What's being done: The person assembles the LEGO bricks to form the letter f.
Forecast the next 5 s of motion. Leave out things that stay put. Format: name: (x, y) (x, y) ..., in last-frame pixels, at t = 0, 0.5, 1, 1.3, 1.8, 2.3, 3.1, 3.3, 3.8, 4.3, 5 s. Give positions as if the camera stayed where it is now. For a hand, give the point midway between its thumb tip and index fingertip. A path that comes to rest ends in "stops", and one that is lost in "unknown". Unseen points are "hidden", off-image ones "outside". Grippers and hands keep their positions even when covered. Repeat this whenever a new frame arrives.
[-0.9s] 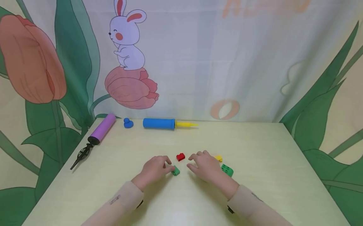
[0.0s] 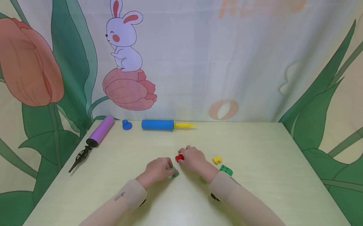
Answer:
small red brick: (179, 158) (179, 160) (182, 159) (182, 159) (186, 160) (188, 160) (183, 159) (182, 160) (181, 160) (180, 161) (178, 164)
right hand: (180, 154) (181, 157) (184, 156) (184, 156) (187, 157) (189, 158) (182, 157) (182, 157) (181, 157) (181, 158) (179, 160)

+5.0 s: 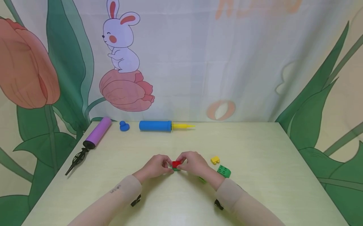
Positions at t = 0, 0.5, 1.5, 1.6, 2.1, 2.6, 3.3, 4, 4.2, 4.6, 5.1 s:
lime green flat brick: (202, 181) (202, 181) (202, 181) (202, 181) (202, 181) (202, 181) (202, 181) (202, 181) (202, 181) (206, 176) (202, 169)
right hand: (177, 161) (176, 162) (177, 162) (177, 163) (177, 163) (177, 162) (180, 163) (192, 164) (199, 170) (203, 172) (195, 165)

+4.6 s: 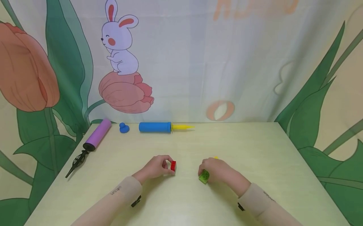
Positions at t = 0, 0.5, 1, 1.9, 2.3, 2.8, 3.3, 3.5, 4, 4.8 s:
lime green flat brick: (204, 176) (200, 169) (199, 161) (192, 157) (190, 155) (184, 158) (179, 160) (177, 162) stops
right hand: (203, 172) (195, 166) (193, 160) (191, 153) (189, 152) (183, 155) (179, 156) (178, 157) (177, 159) (176, 160)

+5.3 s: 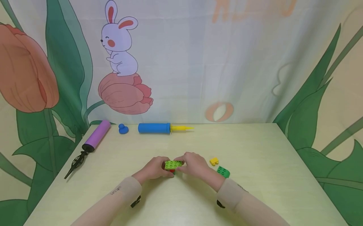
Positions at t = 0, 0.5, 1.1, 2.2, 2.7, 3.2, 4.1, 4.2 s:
right hand: (176, 161) (177, 161) (177, 161) (177, 162) (177, 160) (188, 154) (211, 157) (211, 157)

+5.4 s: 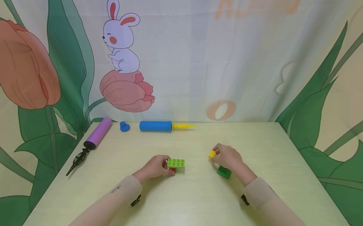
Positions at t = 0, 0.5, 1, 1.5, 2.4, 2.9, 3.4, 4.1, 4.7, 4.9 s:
small yellow brick: (212, 154) (205, 150) (194, 152) (189, 153) (186, 151) (184, 153) (177, 159) (173, 160) stops
right hand: (210, 152) (203, 149) (193, 150) (188, 151) (184, 150) (182, 152) (176, 157) (173, 157) stops

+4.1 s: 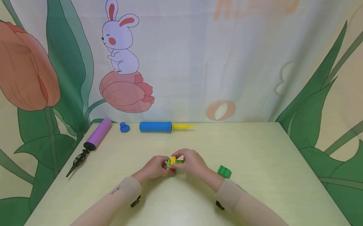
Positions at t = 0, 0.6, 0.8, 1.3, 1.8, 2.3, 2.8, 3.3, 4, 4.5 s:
right hand: (172, 158) (173, 159) (173, 159) (174, 159) (173, 160) (175, 161) (190, 159) (205, 160) (223, 169) (222, 169)

